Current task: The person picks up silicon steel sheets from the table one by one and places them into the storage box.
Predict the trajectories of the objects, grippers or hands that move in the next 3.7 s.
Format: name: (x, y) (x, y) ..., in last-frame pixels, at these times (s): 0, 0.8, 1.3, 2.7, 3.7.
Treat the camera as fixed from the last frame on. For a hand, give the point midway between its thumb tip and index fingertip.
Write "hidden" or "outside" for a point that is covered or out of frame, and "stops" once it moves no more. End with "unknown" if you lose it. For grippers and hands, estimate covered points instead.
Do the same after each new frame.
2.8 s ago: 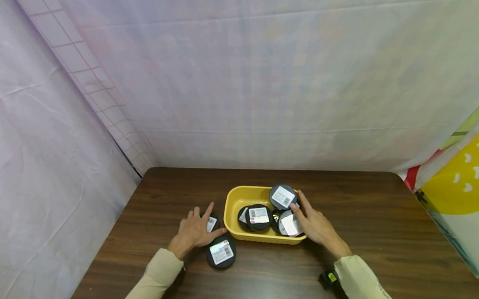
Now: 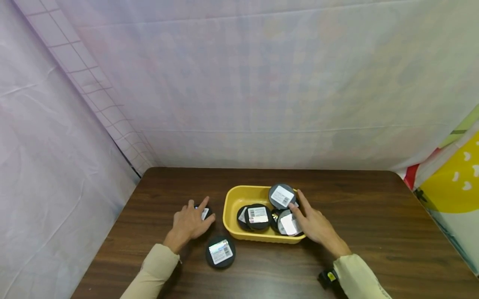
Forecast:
black disc with white label: (203, 213) (203, 209) (204, 207) (217, 198) hidden
left hand: (220, 203) (219, 199) (221, 195) (233, 186) unknown

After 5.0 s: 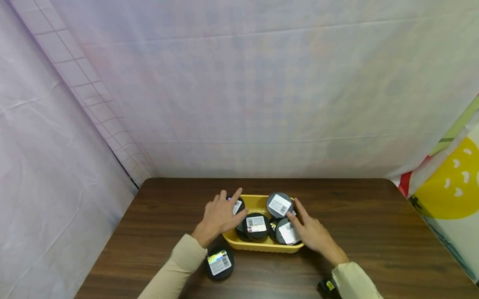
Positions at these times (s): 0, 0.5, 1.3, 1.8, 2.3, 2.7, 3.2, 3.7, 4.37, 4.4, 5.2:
black disc with white label: (236, 206) (241, 208) (247, 208) (247, 209) (248, 209) (248, 210) (242, 212) stops
left hand: (252, 196) (257, 198) (261, 200) (261, 199) (261, 199) (262, 199) (260, 199) (257, 198) (246, 197) (245, 197) (227, 202)

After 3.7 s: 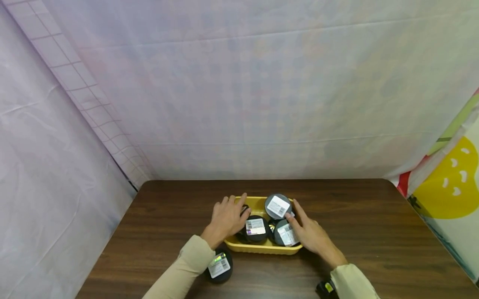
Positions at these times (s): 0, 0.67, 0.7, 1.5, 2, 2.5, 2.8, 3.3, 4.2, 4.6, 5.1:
black disc with shiny label: (219, 266) (219, 266) (219, 266) (219, 266) (219, 266) (219, 266) (219, 266) (219, 266) (220, 263) (215, 258) (210, 254)
left hand: (255, 199) (245, 198) (243, 198) (225, 204) (221, 215) (222, 225) (226, 232) (230, 239) (236, 248) (233, 244) (227, 241)

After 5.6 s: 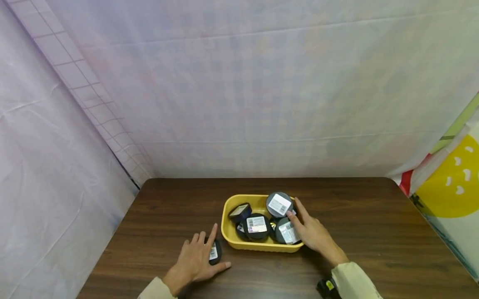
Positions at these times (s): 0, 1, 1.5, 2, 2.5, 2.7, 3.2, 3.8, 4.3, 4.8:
black disc with shiny label: (211, 251) (211, 250) (210, 249) (210, 247) (208, 242) (207, 240) (205, 235) (203, 230) (203, 227) (205, 224)
left hand: (231, 240) (233, 240) (231, 239) (230, 237) (228, 231) (226, 229) (224, 224) (222, 219) (222, 216) (224, 212)

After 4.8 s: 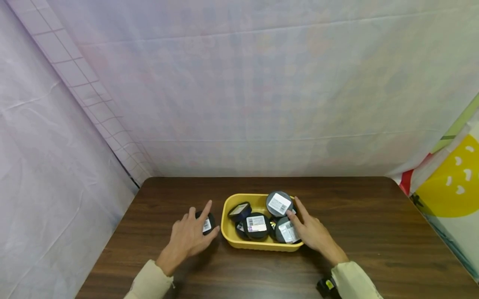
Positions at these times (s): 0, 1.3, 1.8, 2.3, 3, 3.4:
black disc with shiny label: (204, 223) (219, 214) (224, 214) (231, 213) (241, 213) (246, 215)
left hand: (223, 211) (238, 203) (243, 202) (250, 202) (258, 202) (263, 204)

